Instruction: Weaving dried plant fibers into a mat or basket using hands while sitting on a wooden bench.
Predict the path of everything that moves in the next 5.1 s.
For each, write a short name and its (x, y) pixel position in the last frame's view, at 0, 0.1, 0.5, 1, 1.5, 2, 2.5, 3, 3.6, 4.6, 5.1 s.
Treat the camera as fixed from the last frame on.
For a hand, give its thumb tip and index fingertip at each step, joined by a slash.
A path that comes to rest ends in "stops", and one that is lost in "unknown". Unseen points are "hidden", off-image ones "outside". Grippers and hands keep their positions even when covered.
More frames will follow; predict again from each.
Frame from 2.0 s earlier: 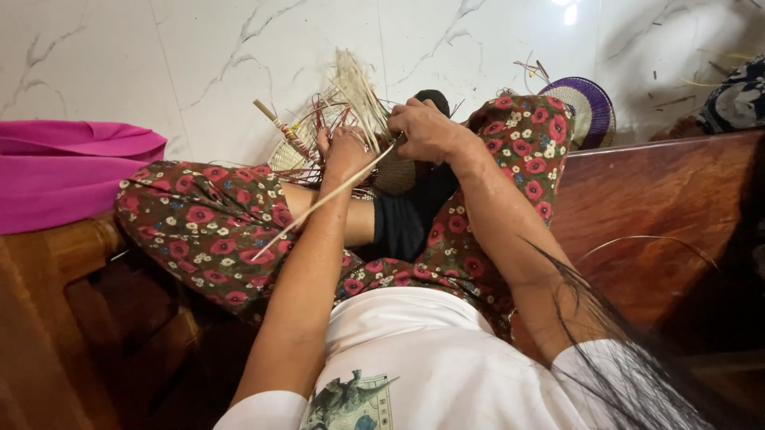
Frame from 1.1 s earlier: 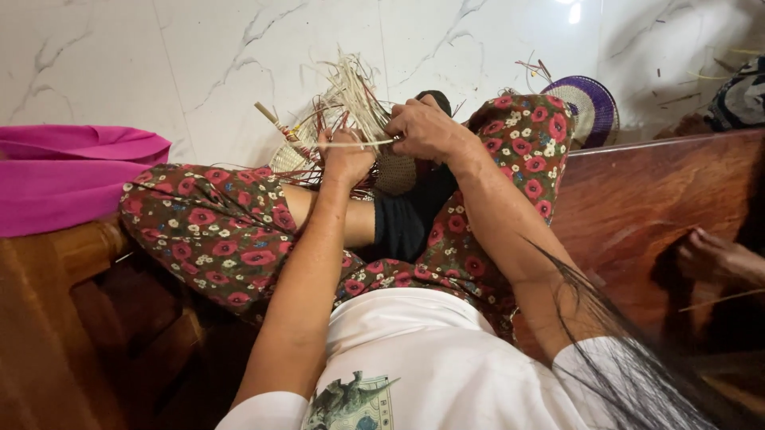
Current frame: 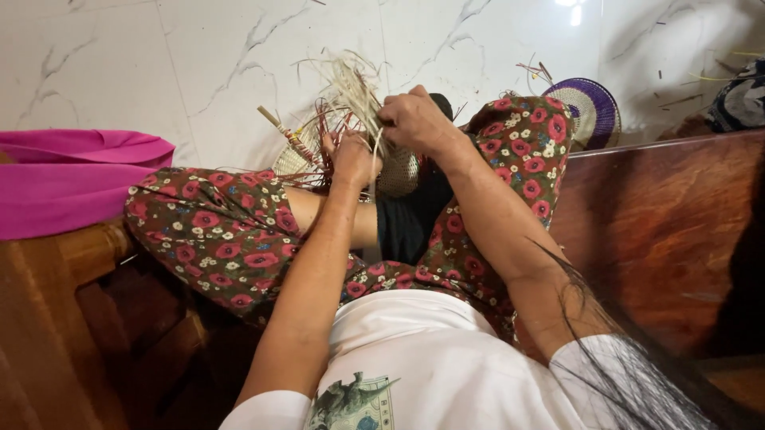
left hand: (386, 143)/(373, 156) (382, 144)/(376, 154) (373, 143)/(370, 154) (379, 150)/(377, 151) (379, 149)/(377, 152) (383, 139)/(384, 142) (385, 144)/(383, 148) (383, 154)/(380, 156) (382, 147)/(384, 151) (385, 150)/(379, 152) (375, 147)/(377, 148)
right hand: (380, 134)/(391, 132) (386, 137)/(394, 135) (390, 145)/(393, 143) (384, 136)/(398, 135) (389, 135)/(395, 136) (395, 143)/(397, 140) (390, 131)/(400, 129) (390, 133)/(404, 124) (403, 142)/(401, 140) (402, 128)/(406, 125) (393, 126)/(403, 130)

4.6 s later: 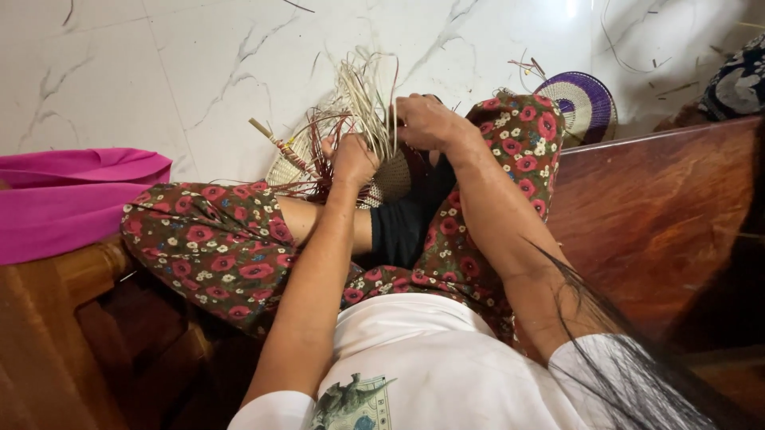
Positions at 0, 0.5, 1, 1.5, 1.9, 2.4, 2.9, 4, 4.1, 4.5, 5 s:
left hand: (378, 154)/(373, 156) (369, 151)/(370, 151) (368, 148)/(372, 152) (370, 149)/(373, 152) (364, 148)/(371, 144) (372, 146)/(372, 149) (373, 151)/(374, 159) (371, 147)/(377, 146) (373, 149)/(380, 145) (365, 146)/(370, 138) (371, 136)/(383, 149)
right hand: (392, 132)/(396, 128) (384, 130)/(394, 133) (383, 133)/(388, 129) (389, 142)/(387, 139) (396, 140)/(388, 133) (399, 146)/(390, 146) (384, 128)/(382, 126) (383, 134)/(383, 131) (383, 135)/(382, 134) (390, 136)/(385, 132) (394, 138)/(387, 133)

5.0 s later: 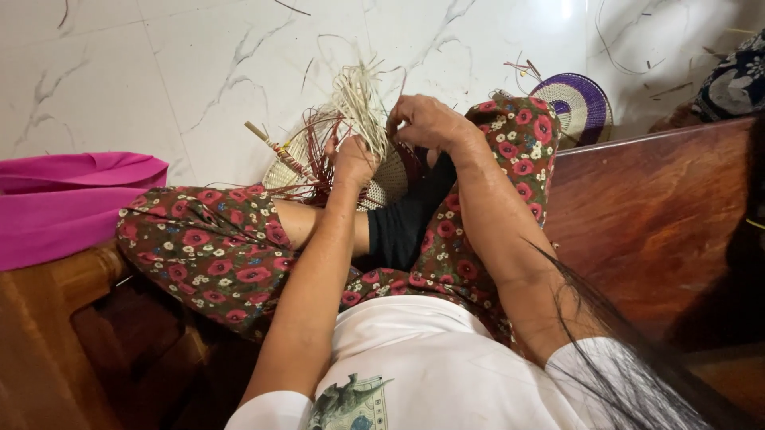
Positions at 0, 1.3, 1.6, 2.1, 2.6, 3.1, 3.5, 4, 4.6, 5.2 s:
unfinished cream and dark red woven piece with loose fibers: (386, 168) (386, 167) (386, 165) (391, 163) (390, 167) (385, 169) (381, 170) (369, 169) (360, 174) (374, 172)
left hand: (370, 138)/(381, 151) (369, 142)/(374, 143) (357, 142)/(365, 147) (370, 150)/(368, 154) (366, 148)/(366, 153) (364, 136)/(369, 135) (358, 126)/(355, 121) (331, 82)/(327, 77) (303, 43)/(312, 50) outside/(195, 4)
right hand: (392, 140)/(385, 135) (380, 122)/(374, 120) (391, 131)/(387, 129) (380, 120)/(374, 120) (396, 136)/(394, 134) (362, 149)/(379, 141) (353, 160)/(366, 103) (325, 117)/(335, 83) (384, 165)/(369, 174) (510, 275)/(486, 294)

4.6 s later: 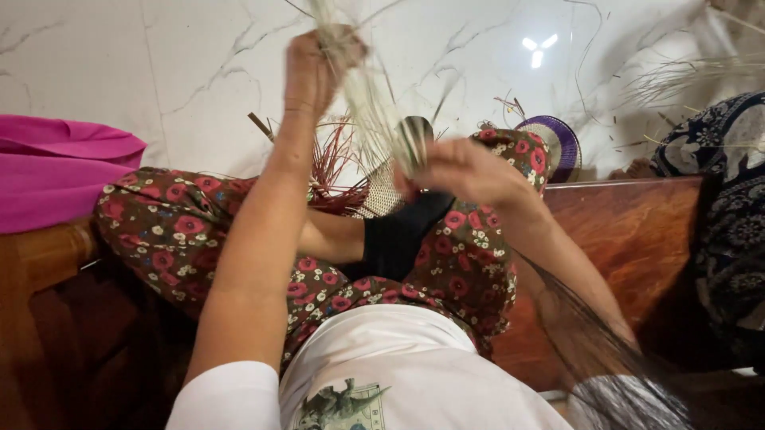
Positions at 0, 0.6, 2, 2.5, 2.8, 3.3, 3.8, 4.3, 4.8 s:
unfinished cream and dark red woven piece with loose fibers: (382, 182) (390, 181) (410, 182) (397, 181) (396, 180) (395, 178) (394, 178) (393, 179) (404, 176)
left hand: (338, 47)/(348, 54) outside (407, 143)/(405, 139) (410, 106)/(412, 104) (397, 144)/(396, 140) (405, 128)/(403, 125) (417, 133)/(396, 142) (404, 133)/(389, 134) (447, 127)/(437, 141)
right hand: (417, 175)/(400, 182) (511, 295)/(486, 311) (418, 3)/(417, 26) (407, 143)/(402, 140) (414, 128)/(413, 130) (407, 143)/(400, 140) (411, 141)/(409, 145) (405, 145)/(399, 147) (409, 147)/(409, 146)

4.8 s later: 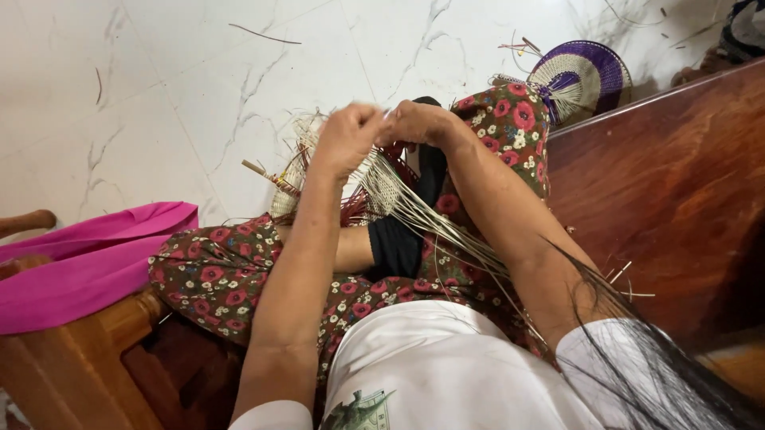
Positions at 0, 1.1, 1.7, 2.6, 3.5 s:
left hand: (391, 120)/(392, 135) (384, 128)/(384, 142) (378, 121)/(363, 148) (383, 119)/(373, 140) (323, 128)/(314, 126)

